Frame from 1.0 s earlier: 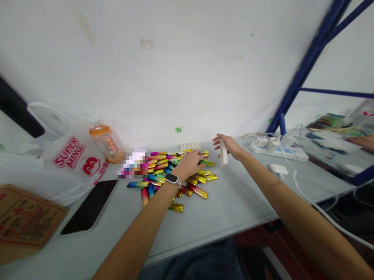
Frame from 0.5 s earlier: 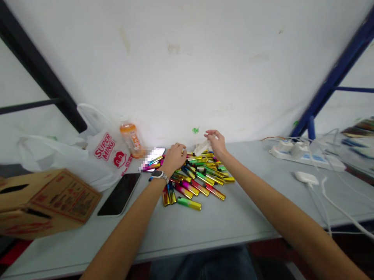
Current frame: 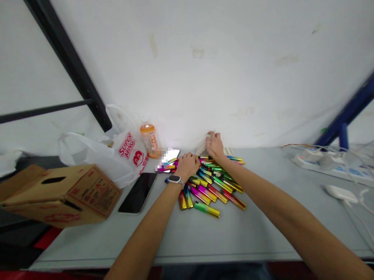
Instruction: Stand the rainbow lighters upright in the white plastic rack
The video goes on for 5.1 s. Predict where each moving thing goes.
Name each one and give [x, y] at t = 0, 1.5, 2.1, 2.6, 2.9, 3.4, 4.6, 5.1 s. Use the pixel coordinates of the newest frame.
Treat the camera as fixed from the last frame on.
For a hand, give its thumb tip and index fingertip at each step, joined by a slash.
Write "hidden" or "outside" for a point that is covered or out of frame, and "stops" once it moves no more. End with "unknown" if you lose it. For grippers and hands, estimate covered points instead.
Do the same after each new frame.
blue and gold lighter: hidden hidden hidden [164, 165] [167, 161] [187, 151] hidden [221, 163]
left hand: [198, 159]/[196, 160] [199, 161]/[198, 160] [199, 160]/[199, 161] [164, 176]/[166, 174] [161, 173]/[162, 170] [182, 164]/[179, 163] [217, 165]/[217, 162] [217, 165]/[216, 164]
right hand: [209, 137]/[208, 133] [209, 154]/[206, 154] [203, 153]/[201, 153] [170, 165]/[168, 161] [171, 167]/[169, 163] [187, 157]/[188, 155] unknown

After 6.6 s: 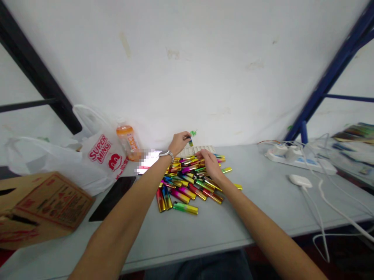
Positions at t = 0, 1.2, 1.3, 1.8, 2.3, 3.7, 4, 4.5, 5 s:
pink and gold lighter: hidden hidden hidden hidden [187, 164] [200, 167] [199, 167] [196, 164] [195, 157]
left hand: [191, 140]/[192, 138] [192, 139]/[194, 138] [192, 138]/[193, 138] [188, 142]/[193, 136] [178, 154]/[181, 153] [185, 164]/[189, 163] [186, 164]/[190, 164] [187, 165]/[191, 165] [186, 161]/[189, 161]
right hand: [202, 150]/[196, 157] [205, 146]/[199, 156] [205, 146]/[199, 156] [199, 154]/[198, 158] [191, 170]/[188, 167] [202, 153]/[198, 171] [199, 155]/[197, 172] [198, 154]/[192, 170] [194, 153]/[194, 152]

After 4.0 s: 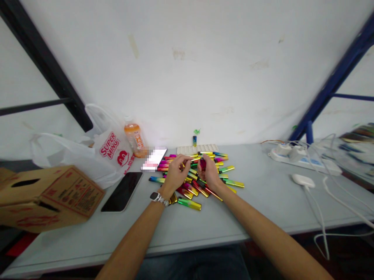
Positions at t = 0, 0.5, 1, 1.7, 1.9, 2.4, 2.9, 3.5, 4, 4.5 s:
pink and gold lighter: [203, 164] [200, 161] [199, 154] [198, 141] stops
left hand: [190, 161]/[194, 161] [191, 162]/[195, 162] [190, 158]/[193, 158] [192, 160]/[196, 160] [192, 162]/[195, 161] [192, 166]/[191, 166] [196, 159]/[195, 160] [191, 151]/[193, 152] [184, 150]/[190, 158] [190, 157]/[192, 171]
right hand: [203, 152]/[201, 169] [202, 152]/[196, 167] [198, 151]/[198, 149] [200, 140]/[198, 139] [200, 138]/[198, 138] [200, 142]/[197, 135] [202, 151]/[201, 155] [191, 169]/[193, 172] [198, 158]/[200, 169] [196, 159]/[198, 172]

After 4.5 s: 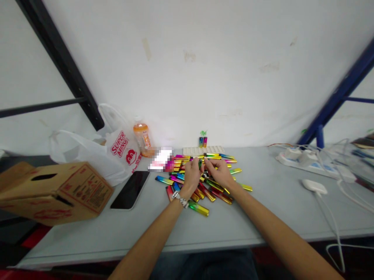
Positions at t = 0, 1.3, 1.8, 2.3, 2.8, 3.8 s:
green and gold lighter: [199, 165] [199, 162] [198, 143] stops
left hand: [198, 158]/[201, 171] [193, 153]/[201, 160] [194, 161]/[194, 164] [194, 163]/[194, 165] [196, 163]/[195, 166] [198, 160]/[198, 161]
right hand: [204, 160]/[206, 173] [202, 158]/[204, 156] [199, 141]/[197, 141] [197, 139]/[196, 140] [205, 150]/[203, 146] [211, 146]/[212, 148]

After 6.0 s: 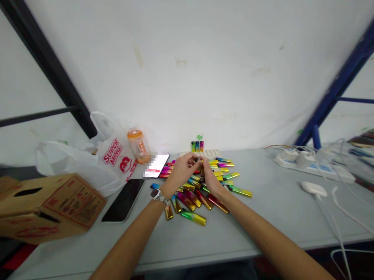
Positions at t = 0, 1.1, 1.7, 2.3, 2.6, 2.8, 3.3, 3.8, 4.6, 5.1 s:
gold lighter with black top: [200, 163] [190, 147] stops
orange-gold lighter: hidden hidden [202, 165] [196, 158] [208, 162] [211, 167] [208, 170] [206, 171] [201, 166] [205, 151]
left hand: [201, 161]/[201, 160] [191, 144]/[193, 144] [187, 146]/[191, 144] [182, 157]/[187, 157] [191, 164]/[196, 164] [194, 167]/[199, 167] [197, 169]/[202, 172] [197, 170]/[201, 172] [203, 163]/[203, 161] [206, 149]/[208, 148]
right hand: [206, 159]/[195, 160] [212, 152]/[204, 162] [201, 167]/[197, 165] [195, 162]/[196, 160] [206, 154]/[204, 161] [211, 155]/[208, 169] [207, 159]/[206, 175] [205, 161]/[205, 175] [203, 162]/[202, 163] [215, 158]/[217, 154]

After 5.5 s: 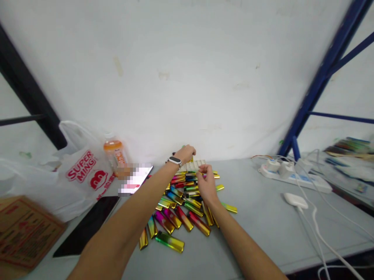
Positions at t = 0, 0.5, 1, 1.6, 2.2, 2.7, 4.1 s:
rainbow metallic lighter: hidden hidden hidden [191, 169] [183, 178] [185, 185] [190, 168]
left hand: [191, 155]/[195, 155] [194, 155]/[196, 157] [193, 155]/[195, 155] [180, 160]/[188, 152] [165, 178]/[170, 179] [170, 183]/[177, 184] [191, 168]/[191, 165]
right hand: [199, 173]/[200, 168] [203, 169]/[201, 167] [201, 173]/[198, 172] [194, 176]/[192, 175] [179, 171]/[180, 172] [180, 180]/[183, 190] [196, 167]/[194, 173]

